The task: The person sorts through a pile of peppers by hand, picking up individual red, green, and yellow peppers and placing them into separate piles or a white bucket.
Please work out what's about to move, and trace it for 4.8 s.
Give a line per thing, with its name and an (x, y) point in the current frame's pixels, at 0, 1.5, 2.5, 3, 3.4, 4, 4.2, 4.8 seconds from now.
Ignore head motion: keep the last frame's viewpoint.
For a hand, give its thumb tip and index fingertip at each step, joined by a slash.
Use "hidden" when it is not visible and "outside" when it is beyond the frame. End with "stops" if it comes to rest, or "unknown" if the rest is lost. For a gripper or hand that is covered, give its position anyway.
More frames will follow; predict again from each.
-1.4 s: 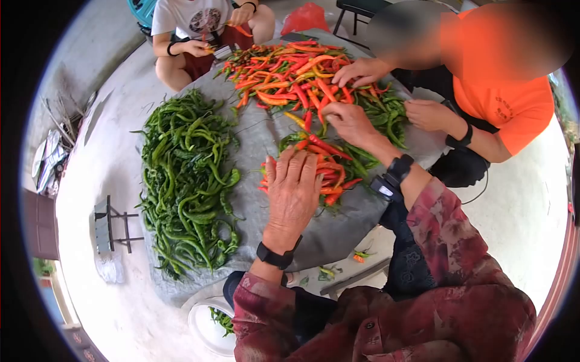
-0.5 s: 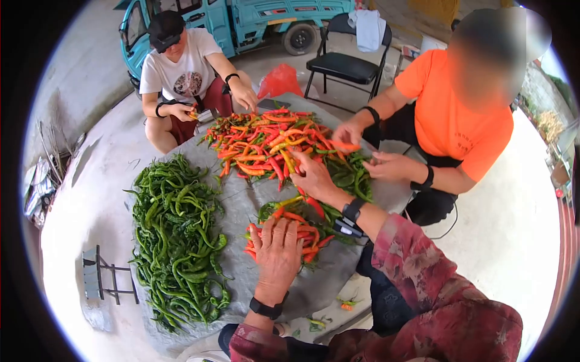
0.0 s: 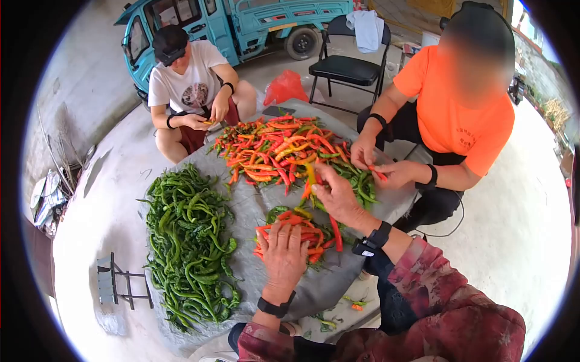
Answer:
yellow-orange pepper: (310, 176) (288, 224) (295, 221) (295, 221) (295, 221) hidden hidden hidden
short light green pepper: hidden hidden hidden hidden (324, 191) (307, 230) (297, 222) (297, 222)
left hand: (304, 242)/(297, 227) (282, 230)/(271, 219) (271, 229)/(249, 216) (289, 237)/(287, 225) (295, 239)/(296, 227) (286, 237)/(288, 225) (273, 233)/(273, 222) (275, 235)/(276, 219)
right hand: (316, 187)/(315, 165) (303, 215)/(294, 203) (331, 175)/(330, 174) (335, 196)/(336, 189) (325, 195)/(332, 190) (306, 236)/(301, 225) (322, 185)/(322, 180) (311, 201)/(316, 196)

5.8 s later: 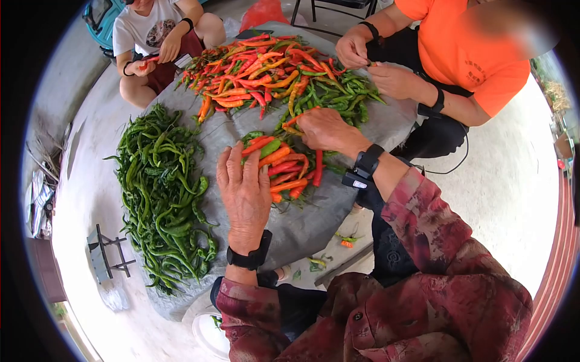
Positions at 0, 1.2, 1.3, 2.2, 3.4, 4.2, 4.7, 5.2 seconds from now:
small heap of red and orange peppers: (283, 170) (258, 145) (251, 128) (277, 120) (277, 120) (277, 120) hidden hidden
long straight red pepper: (318, 167) (318, 167) (318, 167) (318, 167) (319, 151) (323, 84) (290, 111) (290, 111)
long green pepper: hidden hidden hidden hidden (318, 143) (316, 93) (317, 94) (322, 89)
long yellow-green pepper: hidden (251, 120) (253, 101) (305, 130) stops
left hand: (260, 167)/(256, 153) (222, 171)/(215, 163) (233, 179)/(218, 166) (279, 178)/(272, 164) (294, 187)/(296, 168) (293, 190)/(295, 172) stops
right hand: (309, 133)/(311, 133) (262, 170)/(242, 159) (259, 151)/(242, 138) (331, 139)/(332, 125) (325, 165)/(325, 134) (316, 103)/(317, 87) (309, 101)/(310, 92) (311, 96)/(312, 100)

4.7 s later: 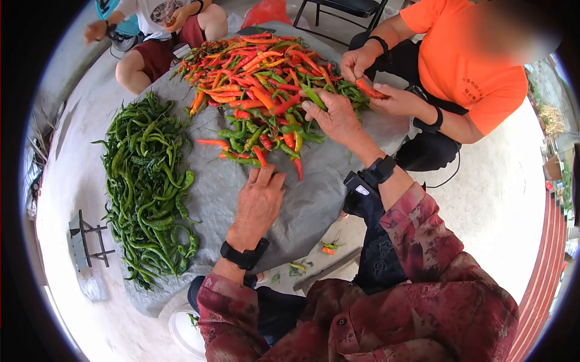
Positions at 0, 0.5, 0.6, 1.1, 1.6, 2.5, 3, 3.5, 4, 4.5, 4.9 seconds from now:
long green pepper: (314, 97) (320, 93) (316, 100) (260, 152) (248, 168) (265, 171) (267, 168) (267, 168) (267, 168) (267, 168) hidden
long yellow-green pepper: (297, 136) (297, 136) (297, 136) (297, 136) (296, 138) (294, 124) (316, 106) (269, 158) (265, 154) (250, 153) (271, 162)
left hand: (280, 193)/(283, 176) (278, 191)/(282, 174) (277, 183)/(278, 165) (239, 158)/(244, 153) (219, 156)/(231, 158) (255, 162)/(261, 159) (254, 164)/(243, 148) (259, 166)/(260, 157) (244, 161)/(246, 155) (216, 156)/(221, 155) (245, 160)/(245, 156)
right hand: (305, 103)/(307, 95) (308, 98)/(308, 103) (303, 104)/(305, 106) (271, 158)/(278, 150) (288, 119)/(297, 117) (291, 134)/(298, 125) (298, 118)/(301, 108) (265, 174)/(275, 161) (273, 172)/(278, 157) (299, 148)/(302, 141) (292, 145)/(298, 143)

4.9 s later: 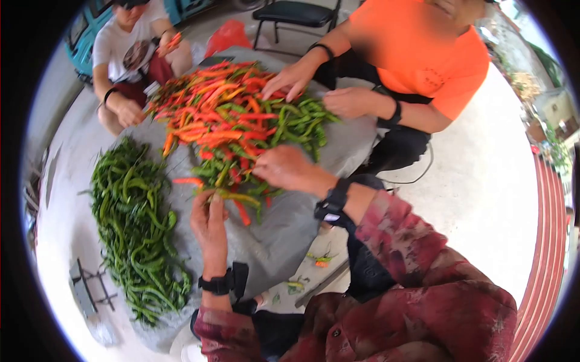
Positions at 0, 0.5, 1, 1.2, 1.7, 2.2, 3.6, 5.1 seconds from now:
long yellow-green pepper: (237, 196) (239, 197) (236, 225) stops
long curved red pepper: hidden hidden (252, 164) (253, 151) (226, 201) (202, 198) (234, 198) (221, 205)
large orange pepper: (222, 136) (222, 136) (222, 136) (222, 136) (222, 136) (222, 136) (223, 134) (217, 196)
left hand: (216, 197)/(216, 192) (221, 198)/(211, 185) (219, 199)/(202, 183) (213, 200)/(191, 185) (233, 200)/(231, 189) (172, 198)/(185, 202) (226, 199)/(226, 192) (203, 199)/(209, 194)
right hand: (260, 173)/(265, 169) (253, 184)/(265, 178) (257, 170)/(265, 165) (257, 158)/(264, 152) (238, 206)/(238, 196) (251, 171)/(249, 165) (232, 143)/(228, 130) (230, 209)/(230, 194)

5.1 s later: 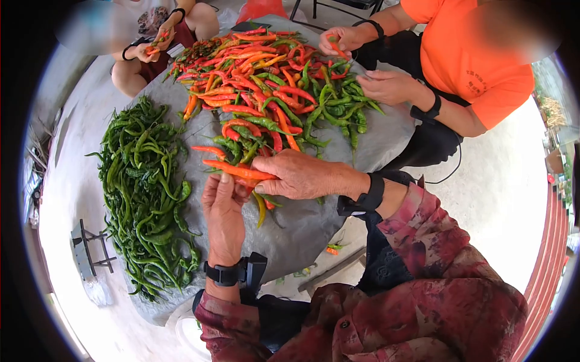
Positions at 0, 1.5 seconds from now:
long curved red pepper: (246, 183) (268, 173)
left hand: (227, 175)/(234, 169) (227, 174)/(217, 158)
right hand: (257, 190)/(258, 172) (271, 132)/(281, 122)

